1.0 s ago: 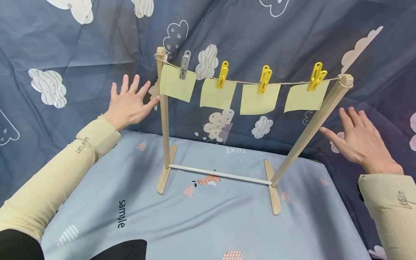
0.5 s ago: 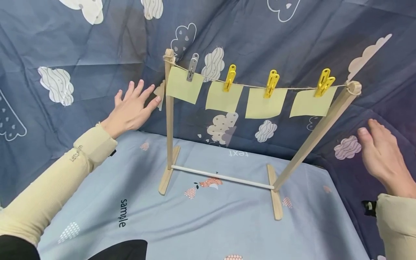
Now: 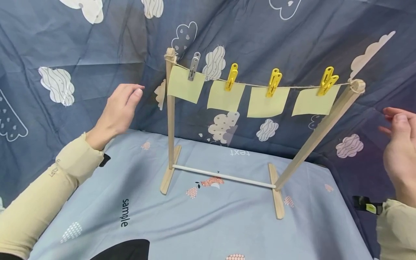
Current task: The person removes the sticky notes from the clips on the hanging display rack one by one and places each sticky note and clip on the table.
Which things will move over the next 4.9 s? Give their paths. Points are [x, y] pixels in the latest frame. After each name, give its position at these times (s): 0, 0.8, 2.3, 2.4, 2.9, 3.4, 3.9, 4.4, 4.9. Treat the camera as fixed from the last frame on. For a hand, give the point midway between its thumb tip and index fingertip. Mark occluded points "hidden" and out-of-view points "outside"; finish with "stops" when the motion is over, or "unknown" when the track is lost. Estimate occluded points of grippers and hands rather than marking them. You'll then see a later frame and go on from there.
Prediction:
left hand: [148, 89] [168, 110] [195, 99] [196, 100] [198, 101] [199, 101] [196, 101] stops
right hand: [398, 111] [320, 84] [203, 53] [203, 53] [200, 53] [200, 50] [199, 52] [197, 50] [199, 46]

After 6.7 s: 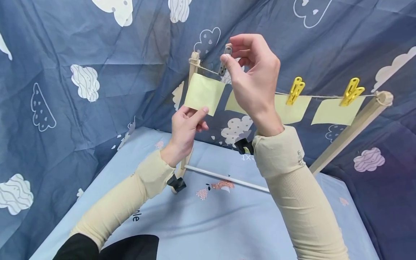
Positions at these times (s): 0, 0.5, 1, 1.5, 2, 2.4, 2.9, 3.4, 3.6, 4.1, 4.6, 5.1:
gray clothespin: [225, 61] [241, 70] [266, 89] [283, 114] [291, 137] [296, 156] [295, 174] [286, 201] [280, 210] [275, 217] [277, 219] [277, 222]
yellow sticky note: [204, 95] [206, 99] [210, 111] [208, 124] [209, 141] [208, 161] [207, 176] [203, 188] [203, 193] [200, 198] stops
left hand: [212, 108] [211, 111] [210, 118] [207, 131] [207, 148] [206, 164] [202, 180] [201, 184] [202, 187] [201, 194] [201, 195] [200, 198]
right hand: [233, 49] [247, 61] [272, 82] [284, 110] [289, 140] [295, 157] [295, 175] [286, 201] [280, 210] [277, 219] [279, 222] [279, 226]

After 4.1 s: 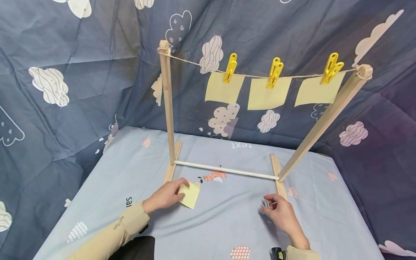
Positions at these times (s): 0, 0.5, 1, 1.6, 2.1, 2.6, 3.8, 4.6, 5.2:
gray clothespin: [265, 204] [268, 207] [268, 209] [268, 210] [268, 210] [267, 218] stops
left hand: [192, 189] [193, 190] [192, 193] [191, 194] [190, 195] [188, 187] [184, 130] [212, 113] [226, 100]
right hand: [270, 204] [272, 207] [272, 210] [272, 211] [272, 206] [280, 200] [291, 140] [255, 81] [240, 61]

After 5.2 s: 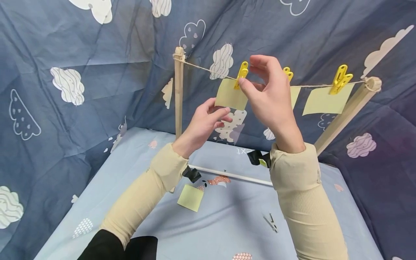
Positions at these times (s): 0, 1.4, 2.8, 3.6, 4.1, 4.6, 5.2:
yellow clothespin: [242, 74] [241, 78] [241, 75] [244, 70] [245, 67] [246, 65] [249, 66]
yellow sticky note: [233, 95] [233, 97] [232, 98] [233, 100] [231, 101] [231, 101] [226, 103]
right hand: [252, 68] [250, 64] [251, 61] [255, 57] [257, 55] [258, 53] [262, 54]

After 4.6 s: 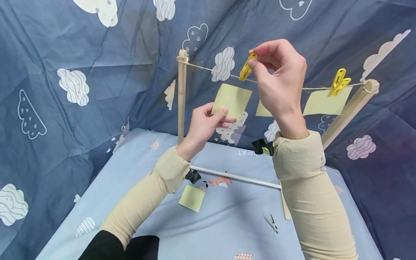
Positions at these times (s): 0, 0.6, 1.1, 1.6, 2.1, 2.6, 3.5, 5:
yellow clothespin: [248, 67] [252, 68] [265, 74] [280, 87] [296, 108] [304, 133] [279, 173] [260, 215]
yellow sticky note: [232, 103] [229, 105] [222, 111] [217, 119] [208, 133] [200, 153] [187, 187] [180, 221]
left hand: [234, 109] [231, 112] [223, 117] [217, 126] [208, 138] [200, 157] [185, 190] [186, 214]
right hand: [259, 56] [264, 57] [275, 63] [292, 79] [311, 102] [320, 127] [284, 170] [260, 206]

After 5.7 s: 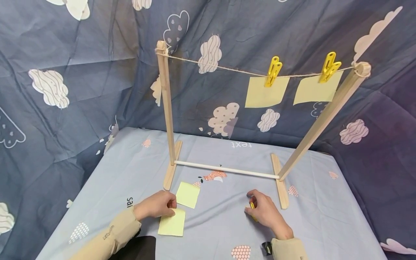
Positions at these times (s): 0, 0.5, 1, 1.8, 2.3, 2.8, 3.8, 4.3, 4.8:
left hand: [179, 211] [181, 212] [182, 211] [195, 171] [214, 149] [228, 121] [263, 106] [266, 104] [267, 106]
right hand: [253, 202] [254, 203] [259, 201] [275, 163] [288, 116] [296, 74] [284, 59] [284, 61] [284, 63]

